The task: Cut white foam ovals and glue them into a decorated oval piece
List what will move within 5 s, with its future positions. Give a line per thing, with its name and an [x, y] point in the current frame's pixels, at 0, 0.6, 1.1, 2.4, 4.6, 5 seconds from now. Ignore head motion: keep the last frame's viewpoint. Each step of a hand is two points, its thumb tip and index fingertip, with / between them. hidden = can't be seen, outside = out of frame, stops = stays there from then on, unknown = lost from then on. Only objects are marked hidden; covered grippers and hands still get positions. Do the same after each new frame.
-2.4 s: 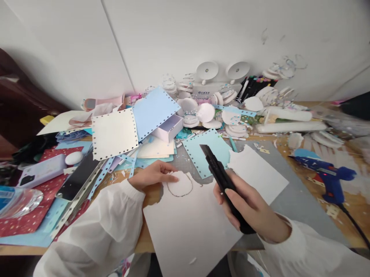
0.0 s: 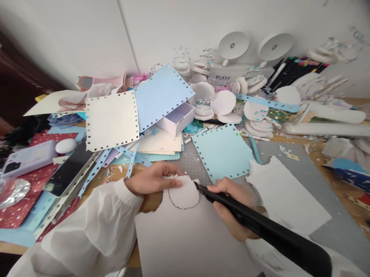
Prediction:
black utility knife: hidden [268, 227] [247, 201] [266, 223] [261, 218] [269, 198]
white foam oval: [184, 192] [177, 166] [194, 187] [215, 214] [173, 200] [173, 195]
left hand: [186, 184]/[187, 183] [175, 161]/[175, 163] [190, 194]/[192, 182] [210, 213]/[204, 189] [183, 186]/[190, 196] [183, 199]/[184, 187]

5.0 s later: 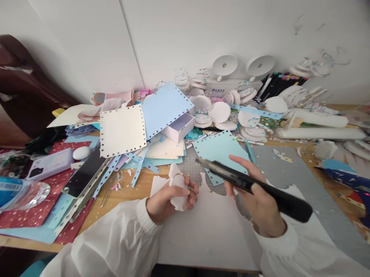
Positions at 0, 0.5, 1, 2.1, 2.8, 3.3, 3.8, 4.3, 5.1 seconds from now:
black utility knife: [257, 189] [238, 169] [214, 192] [206, 204] [207, 203] [211, 196] [226, 174] [215, 190] [224, 180]
white foam oval: [179, 192] [176, 181] [180, 179] [191, 193] [189, 195] [187, 197] [180, 196] [190, 208] [187, 188]
left hand: [187, 193]/[188, 184] [191, 199]/[186, 184] [180, 188]/[180, 175] [193, 202]/[190, 185] [187, 209]/[190, 187] [183, 208]/[188, 186] [192, 208]/[189, 198] [185, 215]/[202, 216] [202, 210]/[197, 178]
right hand: [246, 182]/[231, 159] [245, 173]/[242, 163] [206, 198]/[214, 194] [204, 209]/[204, 201] [203, 209]/[206, 200] [206, 201]/[209, 195] [218, 176]/[225, 180] [213, 191]/[208, 188] [212, 180]/[225, 186]

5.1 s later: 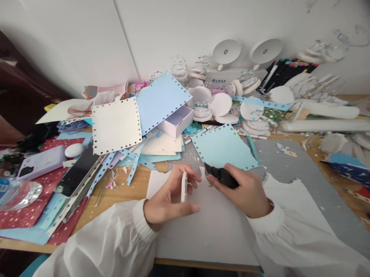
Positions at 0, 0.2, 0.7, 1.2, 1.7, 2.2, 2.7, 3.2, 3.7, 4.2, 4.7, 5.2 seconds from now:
black utility knife: [224, 177] [218, 188] [204, 212] [204, 208] [206, 204] [225, 179] [221, 184] [210, 196] [222, 183] [282, 203] [242, 228] [221, 198]
white foam oval: [184, 188] [184, 190] [187, 198] [187, 195] [185, 196] [181, 198] [175, 185] [172, 183] [142, 208] [183, 239] outside [198, 195]
left hand: [200, 211]/[195, 177] [191, 208]/[192, 185] [191, 214]/[191, 193] [194, 207]/[191, 192] [193, 207]/[192, 192] [187, 216]/[186, 196] [169, 167]/[189, 180] [195, 191]/[180, 179] [138, 181]/[159, 198] [192, 242]/[193, 208] outside/[228, 260] [199, 227]/[205, 178]
right hand: [211, 178]/[225, 183] [210, 194]/[218, 190] [195, 218]/[211, 210] [194, 212]/[211, 208] [197, 208]/[213, 206] [215, 179]/[228, 187] [213, 185]/[222, 187] [202, 199]/[218, 195] [216, 185]/[224, 188] [256, 192]/[257, 199] [217, 239]/[219, 236] [216, 199]/[222, 196]

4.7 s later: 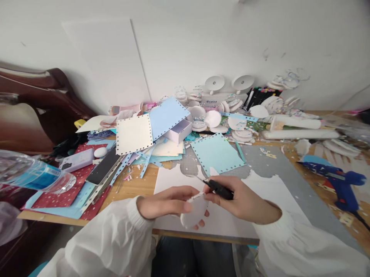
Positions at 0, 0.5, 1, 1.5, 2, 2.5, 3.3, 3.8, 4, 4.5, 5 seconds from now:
black utility knife: [220, 189] [210, 178] [205, 186] [206, 186] [206, 187] [207, 185] [206, 186] [205, 188] [205, 188] [205, 186] [207, 183]
white foam oval: [194, 211] [194, 176] [195, 177] [195, 177] [194, 177] [193, 176] [194, 177] [193, 180] [193, 179] [193, 182] [195, 184]
left hand: [197, 213]/[209, 204] [193, 194]/[199, 166] [194, 204]/[199, 172] [195, 202]/[197, 172] [197, 197]/[195, 171] [197, 196]/[193, 171] [197, 202]/[194, 170] [197, 204]/[194, 174] [195, 205]/[197, 174] [192, 206]/[198, 178] [195, 209]/[198, 181]
right hand: [204, 195]/[207, 198] [206, 178]/[211, 179] [200, 189]/[209, 187] [202, 188]/[210, 186] [202, 189]/[211, 187] [203, 187]/[212, 185] [202, 188]/[210, 185] [201, 190]/[209, 187] [201, 189]/[209, 187] [202, 187]/[210, 185] [203, 184]/[211, 183]

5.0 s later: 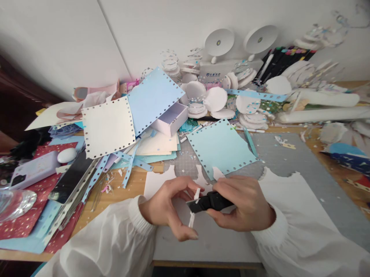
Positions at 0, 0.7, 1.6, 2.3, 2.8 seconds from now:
black utility knife: [212, 202] [214, 197] [215, 194] [221, 208] [209, 197]
white foam oval: [194, 206] [197, 192] [194, 195] [193, 199] hidden
left hand: [197, 256]/[198, 198] [199, 221]/[204, 173] [192, 225]/[204, 183] [192, 213]/[201, 190] [90, 157]/[91, 144]
right hand: [206, 206]/[217, 200] [208, 200]/[219, 195] [209, 197]/[220, 193] [215, 198]/[213, 200] [215, 194]/[207, 192]

